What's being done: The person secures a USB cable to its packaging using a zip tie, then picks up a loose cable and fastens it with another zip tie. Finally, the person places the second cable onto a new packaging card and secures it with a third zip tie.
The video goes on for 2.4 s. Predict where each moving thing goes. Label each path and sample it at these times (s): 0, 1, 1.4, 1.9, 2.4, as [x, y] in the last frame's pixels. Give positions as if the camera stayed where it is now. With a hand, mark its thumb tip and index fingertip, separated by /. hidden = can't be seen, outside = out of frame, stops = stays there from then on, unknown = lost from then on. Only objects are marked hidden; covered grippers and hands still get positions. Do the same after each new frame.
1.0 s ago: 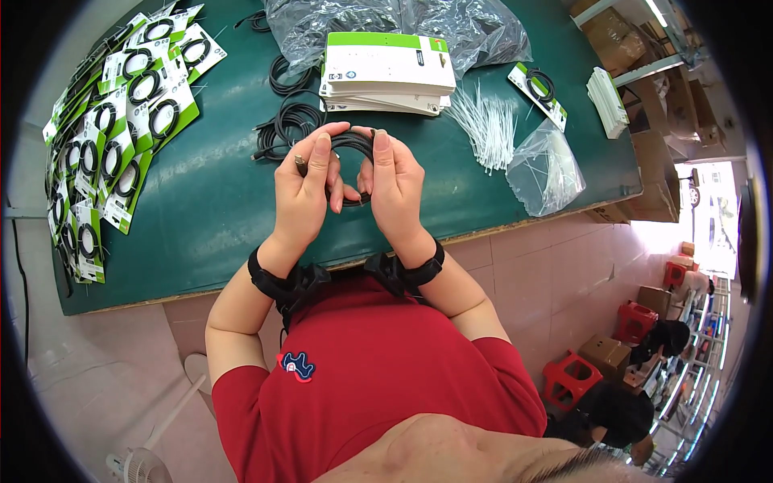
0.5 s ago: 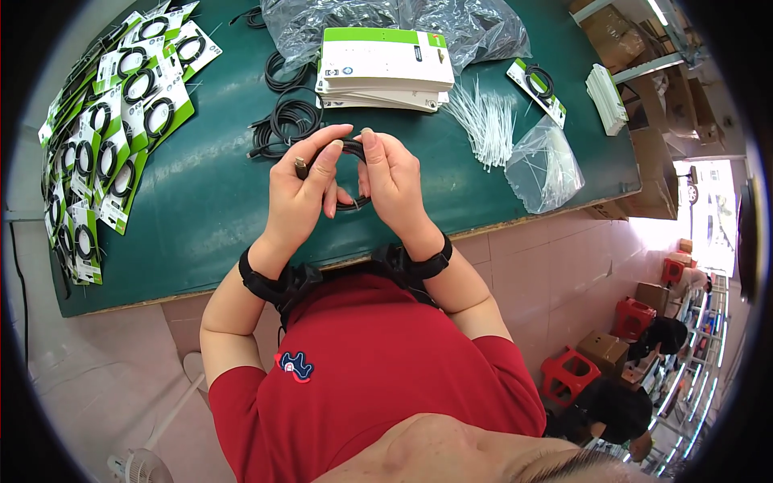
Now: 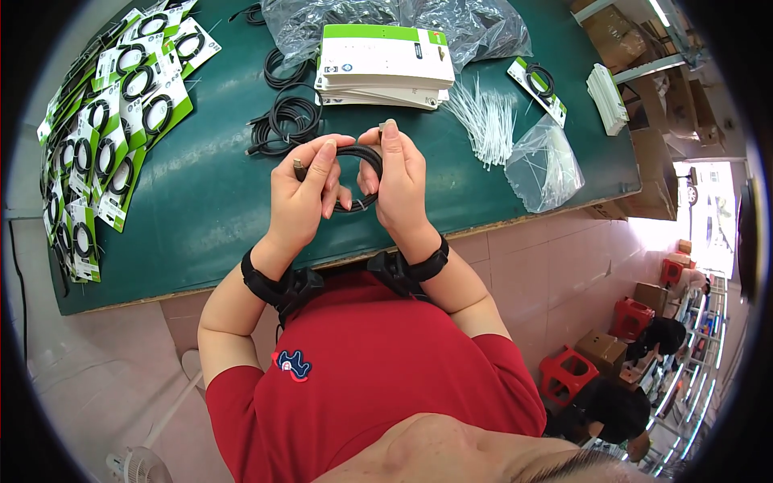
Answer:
coiled black USB cable: [349, 178] [346, 238] [373, 202] [484, 144] [365, 182]
green and white packaging card: [384, 52] [384, 52] [384, 52] [387, 55] [355, 215]
left hand: [328, 146]/[351, 141] [355, 190]/[366, 207] [398, 143]/[401, 129] [360, 92]/[379, 70] [350, 243]/[358, 230]
right hand: [392, 125]/[360, 143] [383, 255]/[361, 247] [404, 243]/[388, 234] [473, 176]/[480, 159] [378, 210]/[371, 198]

